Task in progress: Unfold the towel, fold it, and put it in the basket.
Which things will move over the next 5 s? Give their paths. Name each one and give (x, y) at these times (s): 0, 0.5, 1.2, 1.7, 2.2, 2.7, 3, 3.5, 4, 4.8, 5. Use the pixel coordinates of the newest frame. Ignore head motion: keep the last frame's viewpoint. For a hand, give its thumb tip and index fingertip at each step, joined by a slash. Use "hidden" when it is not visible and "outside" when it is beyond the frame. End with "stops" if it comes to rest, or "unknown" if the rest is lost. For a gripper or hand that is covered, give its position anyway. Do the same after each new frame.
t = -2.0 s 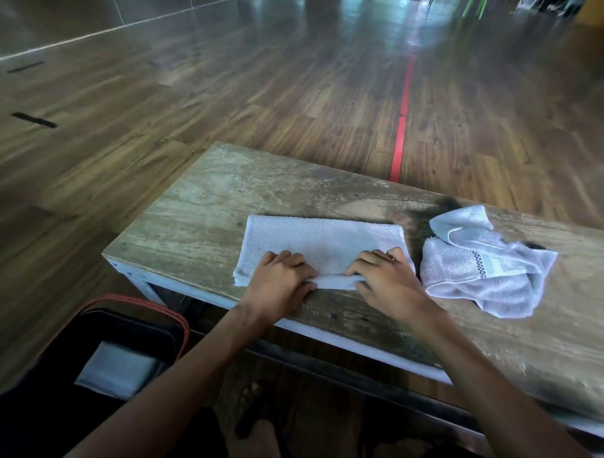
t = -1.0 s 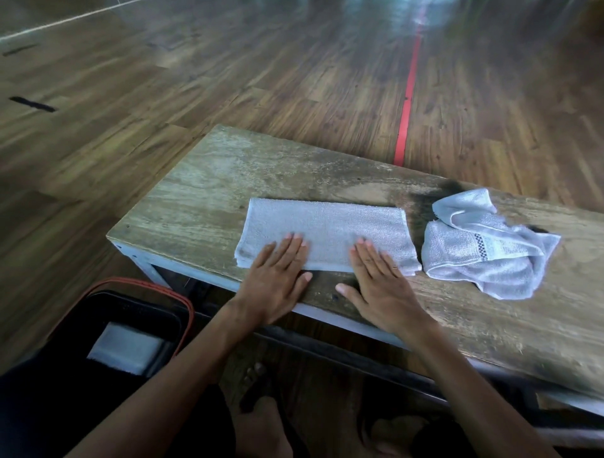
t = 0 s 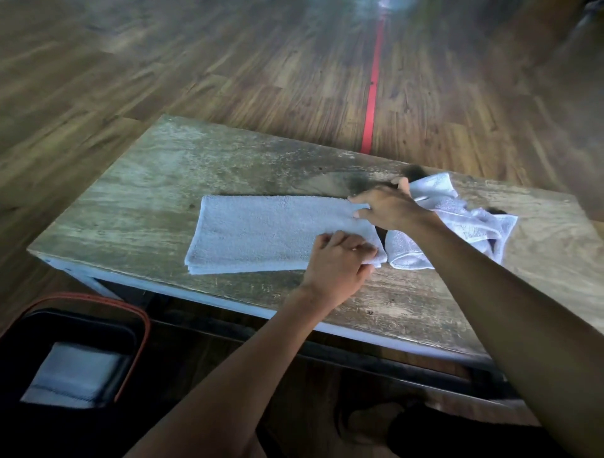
white towel with checkered stripe: (283, 233) (284, 234) (283, 234) (288, 233) (262, 237) (263, 231) (217, 231) (261, 214) (271, 220) (294, 256) (295, 256)
left hand: (370, 267)/(371, 255) (372, 247)/(379, 244) (376, 252)/(374, 252) (252, 258)/(251, 254) (200, 248)/(196, 248) (197, 247)/(193, 261) (133, 198)/(134, 206) (295, 245)/(294, 235) (304, 239)/(299, 242) (263, 246)/(250, 223) (251, 226)/(241, 229)
right hand: (355, 209)/(349, 199) (366, 199)/(360, 205) (369, 199)/(358, 203) (320, 191)/(314, 193) (213, 199)/(211, 191) (195, 183)/(193, 184) (189, 143)/(180, 140) (295, 177)/(296, 173) (300, 199)/(303, 192) (297, 218)/(311, 199) (313, 215)/(323, 206)

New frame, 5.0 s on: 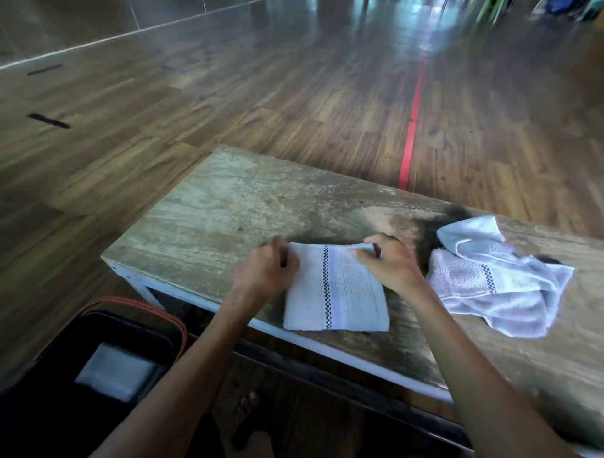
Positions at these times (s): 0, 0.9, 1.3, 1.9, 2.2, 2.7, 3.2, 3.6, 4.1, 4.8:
white towel with checkered stripe: (335, 287) (335, 284) (335, 283) (320, 285) (321, 287) (320, 288) (321, 287) (339, 284) stops
left hand: (295, 254)/(285, 255) (295, 240)/(296, 243) (295, 244)/(294, 247) (279, 299)/(285, 304) (302, 327)/(303, 306) (309, 327)/(308, 325) (283, 311)/(261, 312) (358, 270)/(355, 256) (365, 277)/(352, 243) (364, 277)/(351, 242)
right hand: (354, 248)/(364, 240) (363, 245)/(368, 247) (365, 244)/(359, 242) (301, 269)/(318, 237) (301, 270)/(319, 238) (301, 269)/(320, 238) (304, 264)/(322, 238) (394, 300)/(391, 296) (369, 308)/(371, 302) (359, 321)/(380, 331)

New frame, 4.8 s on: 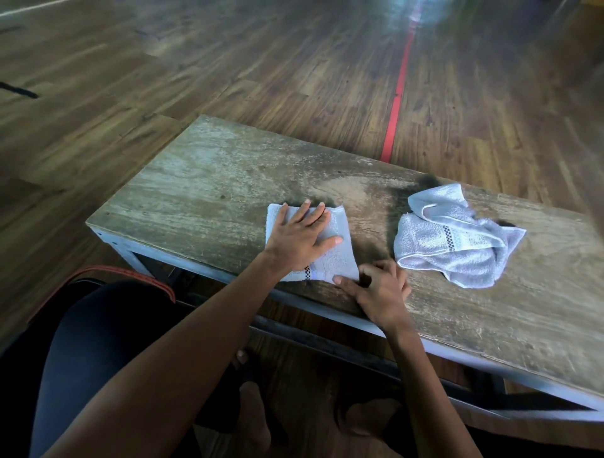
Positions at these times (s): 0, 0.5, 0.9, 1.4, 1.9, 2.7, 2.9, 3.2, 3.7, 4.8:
white towel with checkered stripe: (314, 244) (314, 245) (315, 244) (308, 242) (310, 240) (304, 253) (263, 237) (93, 247) outside (92, 348)
left hand: (338, 238)/(327, 208) (337, 236)/(326, 206) (324, 226)/(321, 202) (294, 245)/(285, 217) (290, 230)/(263, 218) (268, 240)/(265, 212) (210, 221)/(202, 184) (11, 241)/outside outside (72, 373)/(48, 374)
right hand: (332, 276)/(351, 285) (334, 267)/(349, 271) (360, 267)/(368, 262) (325, 243)/(339, 217) (331, 233)/(348, 246) (352, 237)/(339, 222) (320, 205)/(311, 188) (174, 182)/(154, 154) outside (107, 320)/(89, 316)

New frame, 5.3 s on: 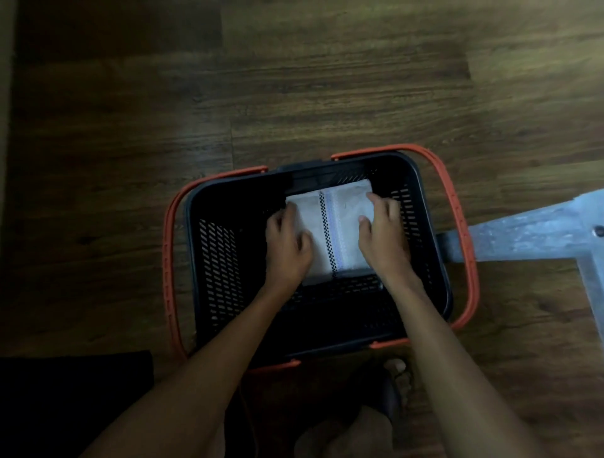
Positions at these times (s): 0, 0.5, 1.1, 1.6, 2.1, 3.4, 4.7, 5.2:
white towel with checkered stripe: (332, 231) (333, 233) (343, 243) (343, 243) hidden hidden hidden hidden
left hand: (305, 231)/(289, 203) (328, 236)/(310, 204) (367, 140)/(342, 131) unknown
right hand: (364, 216)/(369, 194) (346, 221)/(367, 194) (464, 198)/(483, 165) unknown

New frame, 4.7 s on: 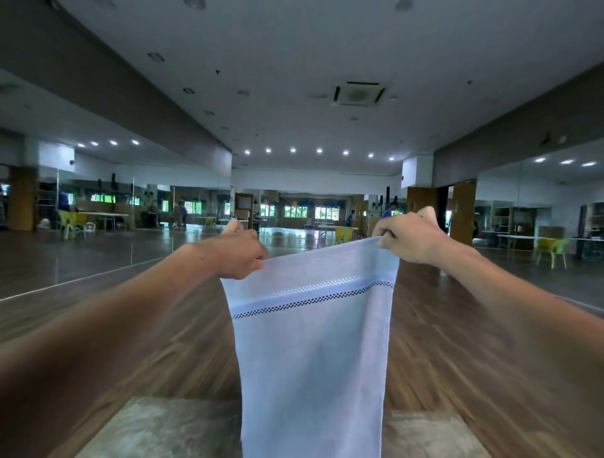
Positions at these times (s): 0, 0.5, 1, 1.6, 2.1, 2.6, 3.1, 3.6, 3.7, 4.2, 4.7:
white towel with checkered stripe: (313, 354) (325, 314) (308, 313) (306, 297) (300, 338) outside outside outside outside outside outside
left hand: (264, 259)/(252, 266) (242, 195)/(231, 198) (234, 209)/(230, 210) (230, 158)/(236, 162) (215, 240)/(218, 244) (208, 457)/outside outside outside outside outside outside
right hand: (380, 234)/(381, 245) (404, 183)/(403, 187) (409, 216)/(399, 216) (392, 166)/(385, 163) (403, 235)/(396, 237) (394, 447)/(389, 445) outside outside outside outside outside

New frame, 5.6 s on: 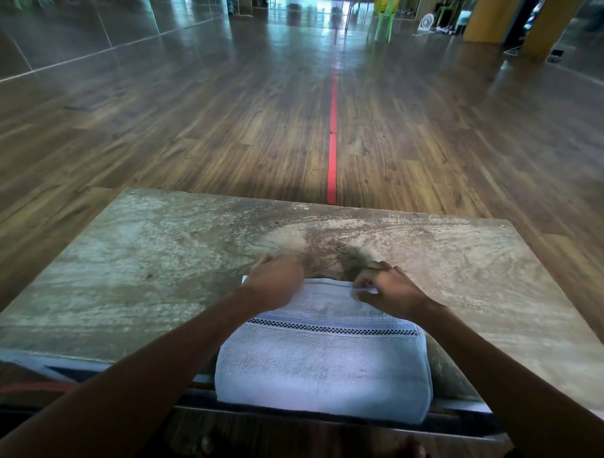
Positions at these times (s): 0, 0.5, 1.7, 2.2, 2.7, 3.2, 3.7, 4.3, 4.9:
white towel with checkered stripe: (325, 351) (324, 348) (325, 340) (358, 165) (341, 272) (337, 361) (337, 318) (332, 308) (330, 308)
left hand: (302, 281)/(301, 282) (296, 271)/(300, 278) (240, 260)/(239, 262) outside/(223, 8) (232, 276)/(235, 277) (228, 410)/(226, 400) (256, 273)/(258, 273) (252, 263)/(255, 266) (258, 265)/(256, 266)
right hand: (352, 294)/(354, 291) (353, 283)/(356, 285) (422, 277)/(424, 275) (543, 49)/(533, 54) (474, 294)/(470, 292) (463, 407)/(463, 411) (420, 296)/(420, 295) (404, 277)/(403, 277) (400, 277)/(393, 280)

